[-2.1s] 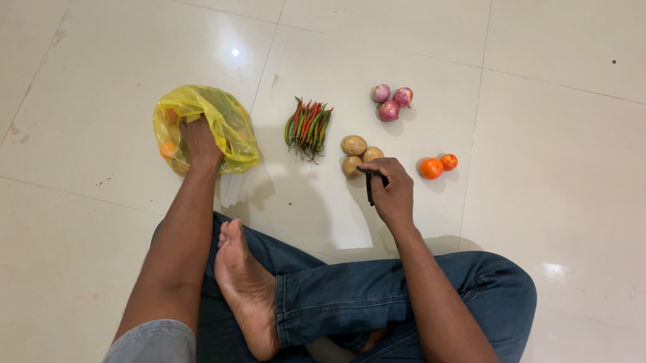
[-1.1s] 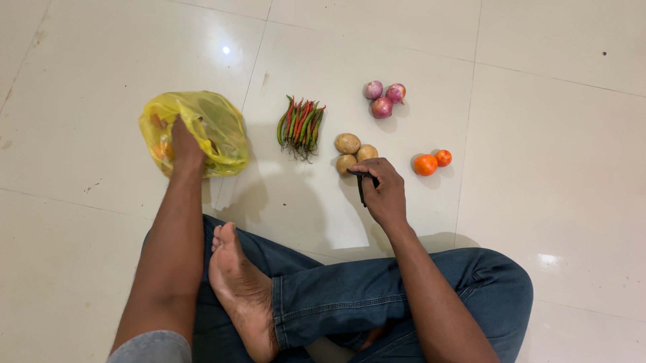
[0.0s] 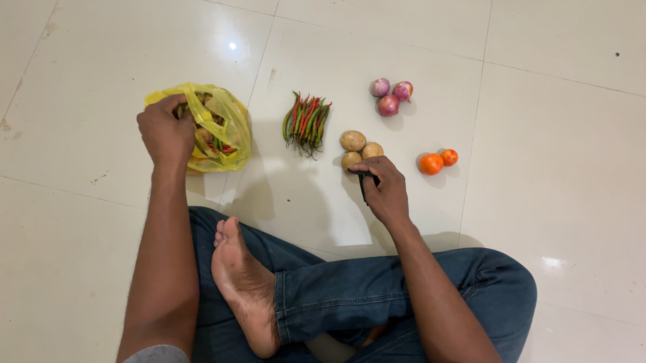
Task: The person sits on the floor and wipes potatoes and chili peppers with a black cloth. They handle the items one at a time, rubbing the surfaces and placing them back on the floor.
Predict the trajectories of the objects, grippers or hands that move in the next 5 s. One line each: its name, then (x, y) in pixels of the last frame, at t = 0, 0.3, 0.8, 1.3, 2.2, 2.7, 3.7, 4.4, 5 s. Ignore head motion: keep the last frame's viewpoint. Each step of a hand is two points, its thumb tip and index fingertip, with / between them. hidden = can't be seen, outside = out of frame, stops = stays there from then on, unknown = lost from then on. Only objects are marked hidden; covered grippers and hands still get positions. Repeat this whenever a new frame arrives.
black cloth: (364, 186) (366, 186) (372, 181) (391, 201) (379, 198) (373, 198) (389, 183) (403, 176) (372, 193)
red chili: hidden hidden (168, 166) (308, 176) (337, 192) (346, 185) (363, 168) (376, 160) (353, 171)
left hand: (188, 111)/(187, 99) (189, 134)/(184, 126) (156, 170)/(153, 161) (301, 168)/(305, 159) (348, 178)/(348, 170) (344, 174)/(351, 168) (339, 176)/(340, 157) (317, 171)/(323, 168) (342, 169)/(343, 163)
right hand: (369, 178)/(354, 167) (368, 176)/(354, 167) (374, 178)/(361, 170) (387, 158)/(386, 178) (355, 184)/(356, 160) (361, 172)/(358, 167) (379, 158)/(380, 151) (396, 150)/(398, 147) (357, 175)/(362, 162)

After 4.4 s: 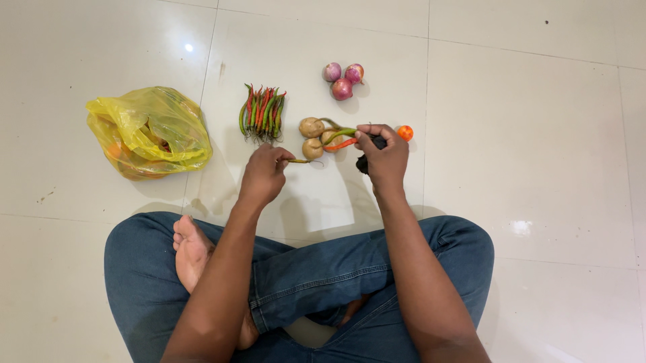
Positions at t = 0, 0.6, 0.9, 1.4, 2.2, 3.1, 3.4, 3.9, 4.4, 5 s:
black cloth: (367, 158) (340, 177) (344, 174) (326, 195) (344, 164) (355, 173) (352, 167) (348, 160) (323, 150) (355, 139)
thin dark green chili: hidden hidden hidden hidden (323, 151) (344, 145) (329, 132) (339, 134) (332, 130) (342, 148)
long green chili: hidden hidden hidden hidden hidden (307, 156) (299, 157) (303, 155) (295, 148) (305, 154)
orange-green chili: (297, 161) (294, 152) (293, 147) (290, 138) hidden (301, 148) (291, 147) (292, 147) (285, 145) (298, 146)
red chili: (340, 145) (319, 158) (323, 151) (287, 158) (312, 164) (298, 158) (288, 160) (292, 160) (284, 156) (295, 160)
left hand: (285, 162)/(291, 158) (307, 156)/(308, 151) (309, 158)/(300, 172) (308, 146)/(320, 151) (329, 170)/(337, 167) (324, 157)/(329, 164) (319, 156)/(316, 156) (326, 164)/(322, 157) (319, 157)/(315, 154) (327, 162)/(324, 160)
right hand: (358, 134)/(359, 130) (323, 161)/(327, 148) (340, 147)/(342, 139) (321, 158)/(317, 151) (325, 160)/(332, 162) (351, 136)/(346, 141) (358, 137)/(353, 130) (343, 149)/(347, 138) (332, 159)/(329, 135) (353, 139)/(359, 127)

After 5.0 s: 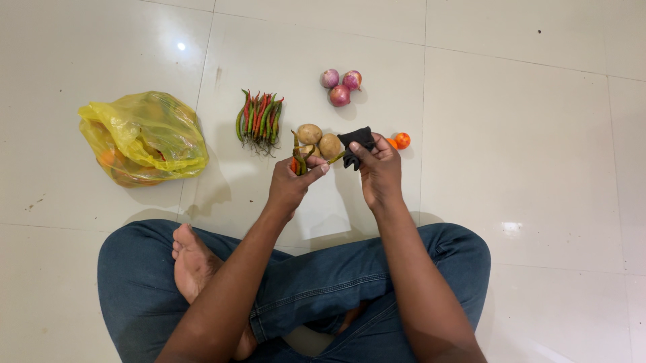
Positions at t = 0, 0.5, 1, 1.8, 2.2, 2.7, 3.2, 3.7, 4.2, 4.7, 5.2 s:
black cloth: (355, 145) (342, 156) (334, 160) (371, 146) (366, 148) (358, 152) (334, 156) (340, 156) (357, 145) (331, 155) (321, 159)
thin dark green chili: (342, 154) (351, 148) (349, 147) (320, 154) (258, 126) (268, 119) hidden hidden hidden hidden hidden
long green chili: (305, 159) (306, 158) (300, 159) (291, 157) (241, 138) (259, 146) (305, 156) (324, 174) (340, 158) (332, 142) (338, 147)
orange-green chili: (298, 151) (296, 149) (291, 151) (283, 155) (231, 140) (250, 139) (290, 156) (292, 155) (311, 160) (286, 152) (290, 153)
red chili: (295, 165) (295, 165) (290, 164) (281, 164) (236, 148) (256, 152) (286, 162) (287, 158) (301, 164) (280, 157) (285, 159)
left hand: (327, 168)/(324, 165) (322, 164)/(322, 170) (325, 171)/(318, 169) (311, 167)/(305, 165) (261, 139)/(256, 141) (281, 149)/(272, 150) (306, 170)/(297, 162) (304, 166)/(309, 163) (324, 172)/(327, 177) (312, 164)/(307, 157) (311, 168)/(311, 158)
right hand: (354, 145)/(359, 133) (338, 156)/(342, 143) (328, 158)/(331, 150) (367, 141)/(370, 134) (361, 144)/(362, 140) (362, 150)/(356, 140) (330, 153)/(328, 147) (330, 154)/(333, 149) (349, 141)/(353, 135) (353, 148)/(337, 140) (322, 167)/(322, 152)

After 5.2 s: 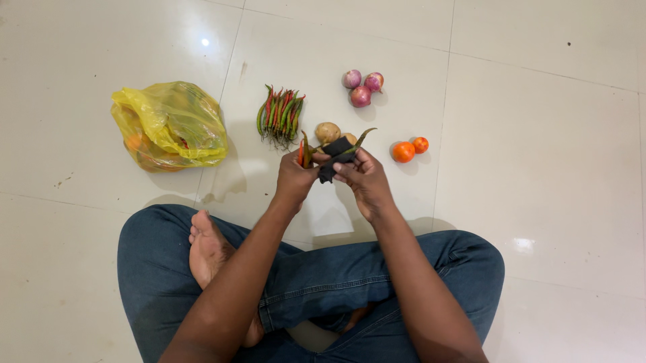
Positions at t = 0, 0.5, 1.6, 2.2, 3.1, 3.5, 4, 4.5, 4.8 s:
black cloth: (336, 157) (365, 148) (352, 150) (354, 151) (368, 143) (350, 149) (368, 142) (379, 144) (369, 144)
long green chili: (354, 146) (354, 157) (358, 153) (351, 155) (353, 154) (359, 149) (324, 156) (271, 112) (270, 117)
red chili: (301, 155) (303, 158) (302, 160) (303, 162) (303, 157) (302, 157) (299, 158) (263, 116) (273, 139)
left hand: (325, 166)/(327, 155) (336, 171)/(327, 164) (326, 159)/(324, 166) (332, 169)/(326, 163) (332, 166)/(324, 160) (325, 160)/(322, 162) (317, 165)/(309, 162) (279, 123)/(266, 127) (295, 145)/(287, 144)
right hand: (337, 165)/(338, 151) (364, 153)/(367, 142) (351, 154)/(355, 143) (354, 152)/(356, 141) (364, 144)/(366, 137) (346, 151)/(347, 141) (363, 143)/(363, 138) (374, 143)/(373, 140) (363, 147)/(362, 139)

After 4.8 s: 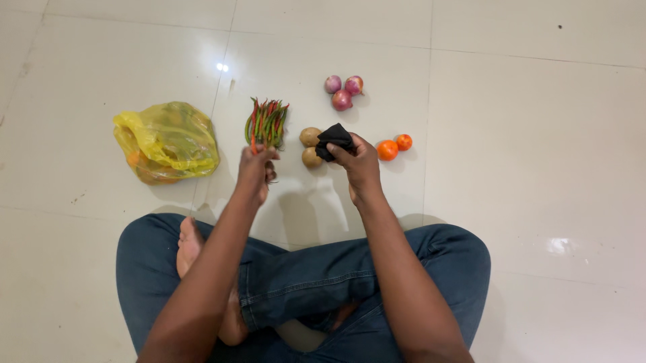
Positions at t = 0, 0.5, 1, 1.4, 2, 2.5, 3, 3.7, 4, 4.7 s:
black cloth: (335, 142) (307, 152) (312, 155) (325, 148) (313, 154) (309, 156) (331, 139) (324, 142) (318, 148) (322, 148)
light green chili: hidden (279, 143) (318, 151) (314, 157) (328, 150) (322, 145) (315, 150) (314, 150) (329, 146) (322, 147)
orange-green chili: (276, 149) (272, 143) (296, 160) (295, 159) (294, 157) (293, 159) (292, 158) (289, 153) (289, 157) hidden
red chili: (253, 146) (266, 150) (290, 158) (285, 153) (287, 160) (285, 163) (283, 162) (281, 158) (281, 161) (285, 163)
left hand: (274, 150)/(268, 150) (278, 153)/(276, 147) (303, 166)/(299, 160) (296, 155)/(305, 160) (301, 169)/(302, 167) (302, 171)/(295, 169) (304, 169)/(298, 167) (295, 162)/(300, 167) (302, 168)/(303, 164) (305, 173)/(297, 167)
right hand: (329, 146)/(329, 138) (306, 161)/(306, 149) (307, 158)/(309, 150) (321, 149)/(323, 139) (309, 157)/(311, 147) (301, 161)/(303, 151) (330, 137)/(331, 136) (321, 144)/(323, 137) (314, 148)/(315, 141) (316, 147)/(319, 145)

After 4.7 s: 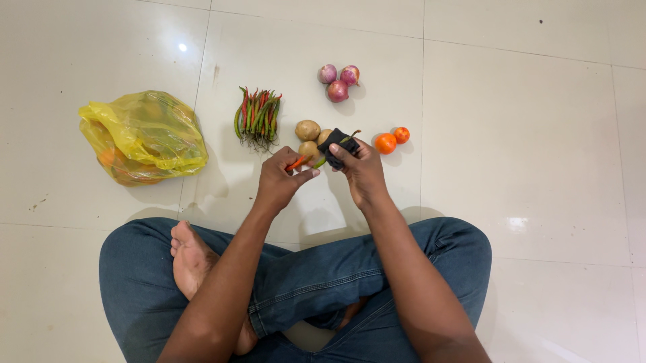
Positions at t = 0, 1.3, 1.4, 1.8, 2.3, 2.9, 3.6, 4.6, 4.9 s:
black cloth: (338, 147) (362, 137) (359, 137) (334, 144) (323, 145) (337, 141) (335, 143) (345, 133) (320, 151)
light green chili: (338, 146) (258, 116) (259, 115) hidden hidden hidden hidden hidden hidden
orange-green chili: hidden hidden hidden (289, 138) (318, 139) (339, 140) (343, 141) (330, 148) (335, 137)
red chili: (297, 163) (248, 115) (244, 118) (275, 147) (282, 144) (290, 148) (298, 155) (299, 153) (292, 153)
left hand: (318, 174)/(309, 167) (259, 125)/(250, 119) (265, 132)/(257, 125) (292, 154)/(291, 143) (307, 154)/(301, 149) (306, 149)/(307, 151) (319, 162)/(312, 159) (315, 161)/(316, 163) (311, 165)/(305, 163)
right hand: (332, 146)/(334, 144) (357, 138)/(356, 135) (354, 138)/(353, 135) (335, 145)/(331, 139) (323, 158)/(322, 141) (335, 141)/(334, 137) (336, 142)/(334, 141) (344, 134)/(344, 131) (313, 157)/(314, 149)

